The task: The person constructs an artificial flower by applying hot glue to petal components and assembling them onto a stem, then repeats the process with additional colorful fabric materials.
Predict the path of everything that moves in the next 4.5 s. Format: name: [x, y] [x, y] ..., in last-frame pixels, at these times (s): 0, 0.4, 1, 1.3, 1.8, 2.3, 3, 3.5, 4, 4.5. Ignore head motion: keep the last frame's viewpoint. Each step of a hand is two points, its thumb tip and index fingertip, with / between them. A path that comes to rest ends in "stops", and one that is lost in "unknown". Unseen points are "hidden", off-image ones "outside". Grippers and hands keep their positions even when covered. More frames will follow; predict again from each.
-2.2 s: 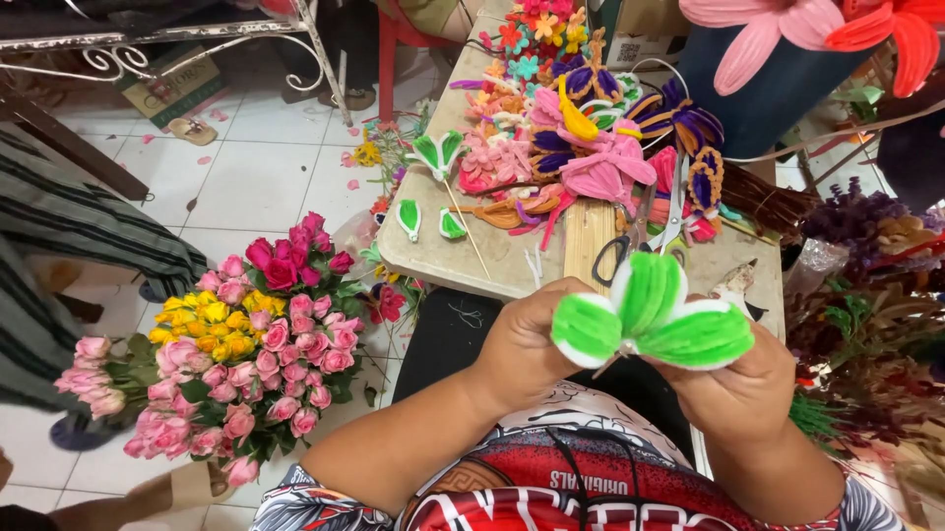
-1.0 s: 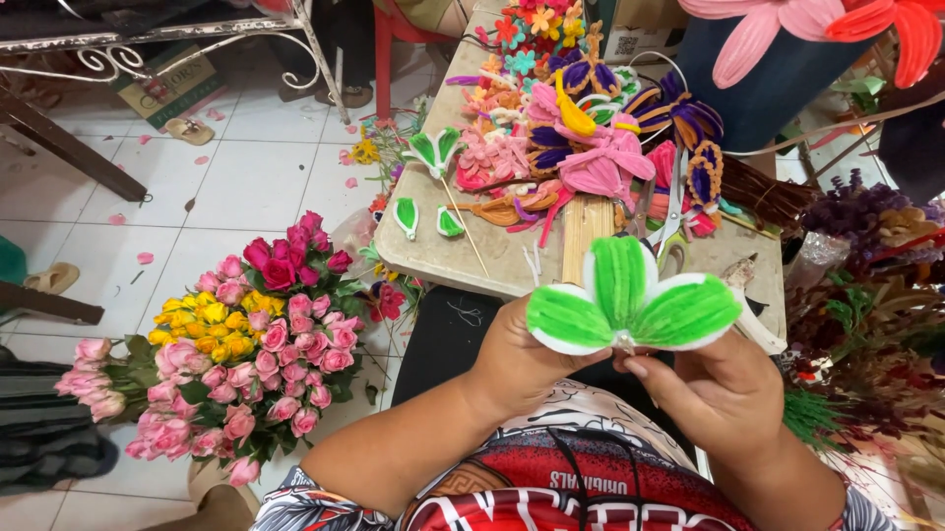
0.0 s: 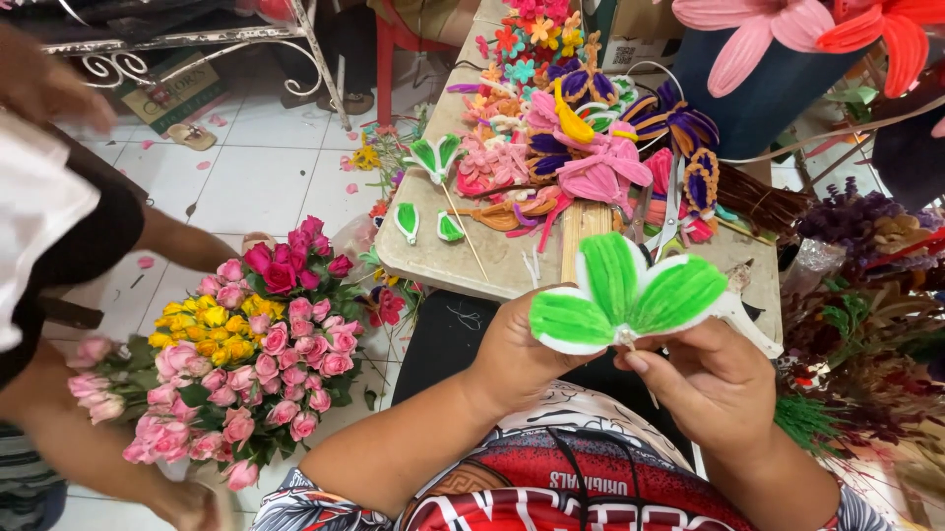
green and white pipe-cleaner flower on a stick: [623, 305] [610, 316] [589, 308] [582, 316] [500, 295] [494, 279] [531, 289] [551, 308] [558, 316] [560, 318]
white hot glue gun: [735, 307] [735, 307] [735, 307] [735, 307] [735, 307] [726, 301] [867, 303] [726, 399] [721, 405] [724, 411]
left hand: [603, 349]/[598, 315] [595, 358]/[594, 319] [587, 366]/[587, 332] [586, 374]/[587, 347] [514, 336]/[512, 305] [516, 323]/[505, 300] [540, 333]/[541, 307] [562, 363]/[557, 335] [569, 374]/[564, 343] [570, 376]/[566, 343]
right hand: [633, 365]/[645, 331] [629, 369]/[638, 342] [626, 368]/[625, 345] [616, 373]/[620, 357] [850, 297]/[851, 307] [726, 327]/[747, 286] [804, 307]/[825, 277] [703, 439]/[691, 378] [693, 444]/[684, 383] [689, 445]/[688, 387]

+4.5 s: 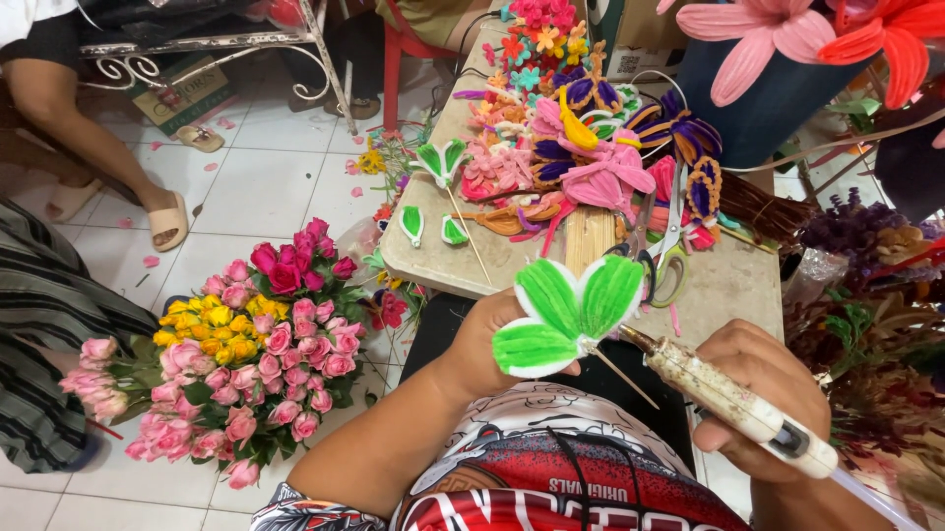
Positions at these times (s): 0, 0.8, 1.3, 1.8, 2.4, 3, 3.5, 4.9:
green and white pipe-cleaner flower on a stick: [567, 319] [565, 318] [563, 318] [563, 317] [560, 313] [558, 316] [559, 319] [321, 301]
white hot glue gun: [734, 400] [718, 404] [707, 406] [699, 413] [708, 415] [696, 411] [695, 413] [733, 326]
left hand: [577, 376]/[573, 344] [573, 376]/[572, 346] [573, 377]/[570, 344] [570, 374]/[570, 343] [574, 374]/[571, 343] [570, 377]/[567, 338] [570, 378]/[565, 339] [365, 318]/[346, 329]
right hand: [695, 444]/[693, 388] [684, 444]/[687, 397] [678, 446]/[681, 401] [670, 449]/[674, 405] [681, 454]/[672, 391] [671, 454]/[665, 387] [671, 456]/[663, 386] [502, 258]/[503, 227]

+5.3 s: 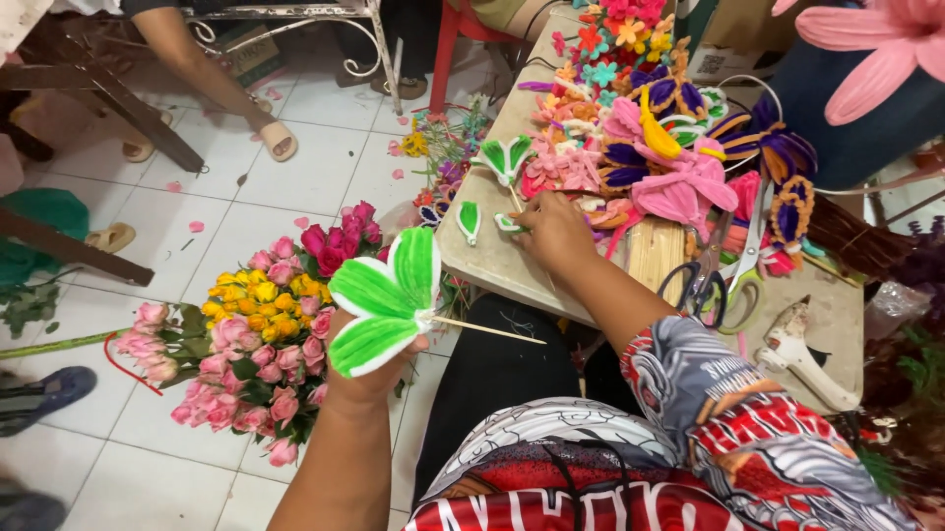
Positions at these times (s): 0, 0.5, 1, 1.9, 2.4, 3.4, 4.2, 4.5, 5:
green and white pipe-cleaner flower on a stick: [390, 302] [489, 306] [573, 317] [674, 381] [678, 390] [701, 422] [709, 432] [708, 441] [711, 448]
green petal with white edge: [508, 223] [676, 325] outside [863, 438] [872, 452] [875, 478] [917, 526] outside outside
left hand: [432, 312]/[409, 312] [525, 351]/[501, 319] [595, 371]/[584, 341] [682, 440]/[675, 398] [695, 448]/[684, 406] [706, 447]/[701, 420] [698, 441]/[692, 419] [706, 454]/[697, 427] [702, 459]/[702, 426]
right hand: [516, 240]/[519, 229] [681, 302]/[690, 255] outside/[677, 478] [739, 422]/[769, 389] [746, 431]/[771, 407] [731, 438]/[784, 398] [731, 455]/[761, 432] [733, 452]/[765, 428] [737, 455]/[762, 418]

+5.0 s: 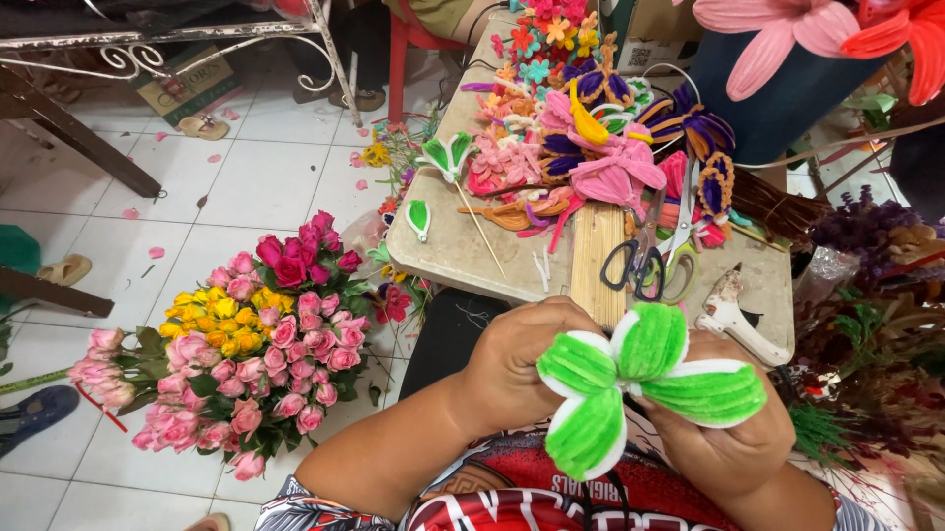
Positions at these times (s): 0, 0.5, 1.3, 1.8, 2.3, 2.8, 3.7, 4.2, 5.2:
green and white pipe-cleaner flower on a stick: [616, 381] [618, 381] [602, 360] [616, 372] [627, 386] [630, 390] [628, 380] [594, 352] [576, 344]
green petal with white edge: [707, 394] [704, 395] [677, 371] [694, 396] [711, 414] [716, 419] [715, 401] [660, 328] [614, 299]
left hand: [600, 386]/[604, 360] [603, 384]/[610, 357] [593, 379]/[591, 352] [602, 385]/[601, 365] [610, 381]/[611, 373] [616, 385]/[614, 375] [624, 389]/[615, 368] [597, 363]/[588, 330] [578, 343]/[564, 330]
right hand: [643, 387]/[662, 351] [636, 388]/[655, 367] [644, 377]/[652, 358] [645, 389]/[662, 353] [647, 400]/[666, 373] [651, 401]/[665, 367] [662, 395]/[677, 369] [659, 387]/[675, 337] [699, 365]/[737, 359]

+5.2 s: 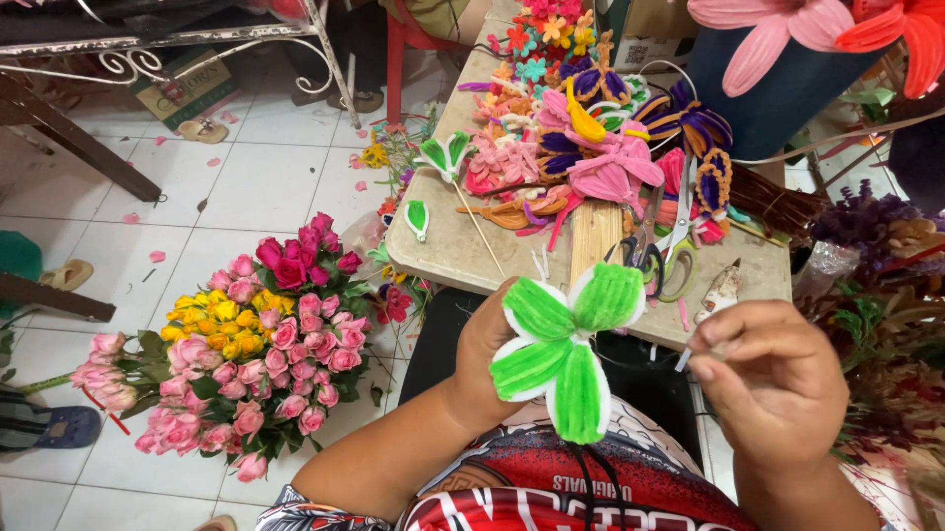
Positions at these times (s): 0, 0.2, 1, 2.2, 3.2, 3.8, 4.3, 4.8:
green and white pipe-cleaner flower on a stick: [571, 344] [573, 343] [580, 357] [593, 374] [615, 386] [590, 361] [583, 357] [582, 352]
green petal with white edge: [608, 298] [610, 296] [620, 313] [637, 332] [683, 369] [635, 323] [615, 310] [616, 305]
left hand: [573, 343]/[560, 330] [575, 349]/[561, 327] [586, 365]/[572, 340] [601, 381]/[590, 354] [608, 391]/[603, 367] [593, 384]/[583, 335] [590, 379]/[580, 335] [599, 399]/[584, 333]
right hand: [694, 363]/[731, 356] [709, 355]/[716, 344] [725, 354]/[713, 353] [653, 378]/[650, 341] [645, 386]/[646, 370] [645, 395]/[662, 356] [603, 390]/[639, 367] [657, 408]/[639, 371]

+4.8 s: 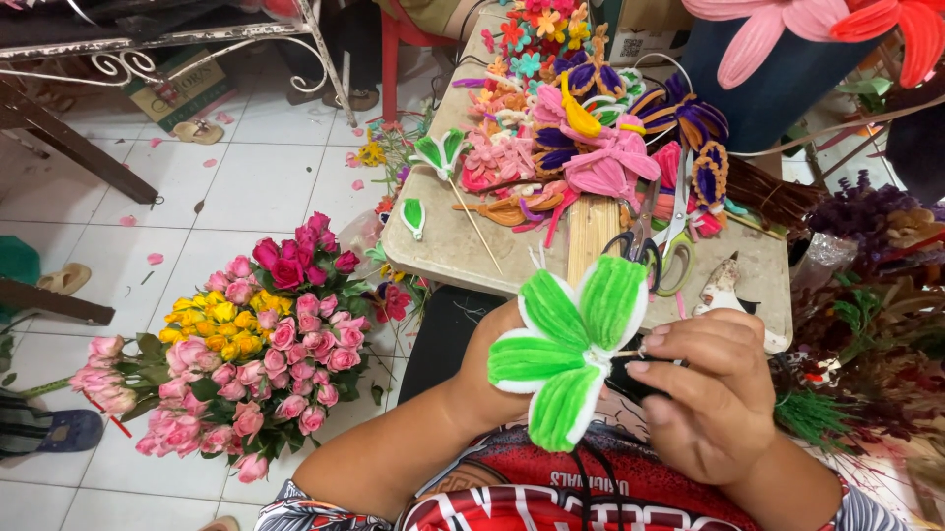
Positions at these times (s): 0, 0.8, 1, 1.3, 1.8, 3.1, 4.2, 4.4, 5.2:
green and white pipe-cleaner flower on a stick: [579, 350] [586, 344] [596, 343] [605, 363] [559, 310] [470, 290] [479, 293] stops
green petal with white edge: [613, 302] [643, 317] [660, 335] [674, 380] [613, 308] [521, 281] [531, 284] stops
left hand: [597, 397]/[581, 330] [593, 396]/[580, 312] [596, 397]/[582, 336] [597, 416]/[597, 361] [556, 362]/[551, 329] [494, 334]/[479, 320] [493, 335]/[473, 337] stops
right hand: [654, 405]/[636, 368] [644, 371]/[646, 357] [648, 357]/[646, 346] [638, 352]/[634, 321] [677, 292]/[657, 288] [620, 276]/[612, 263] [625, 309]/[631, 300] [631, 312]/[632, 300] [667, 319]/[643, 315]

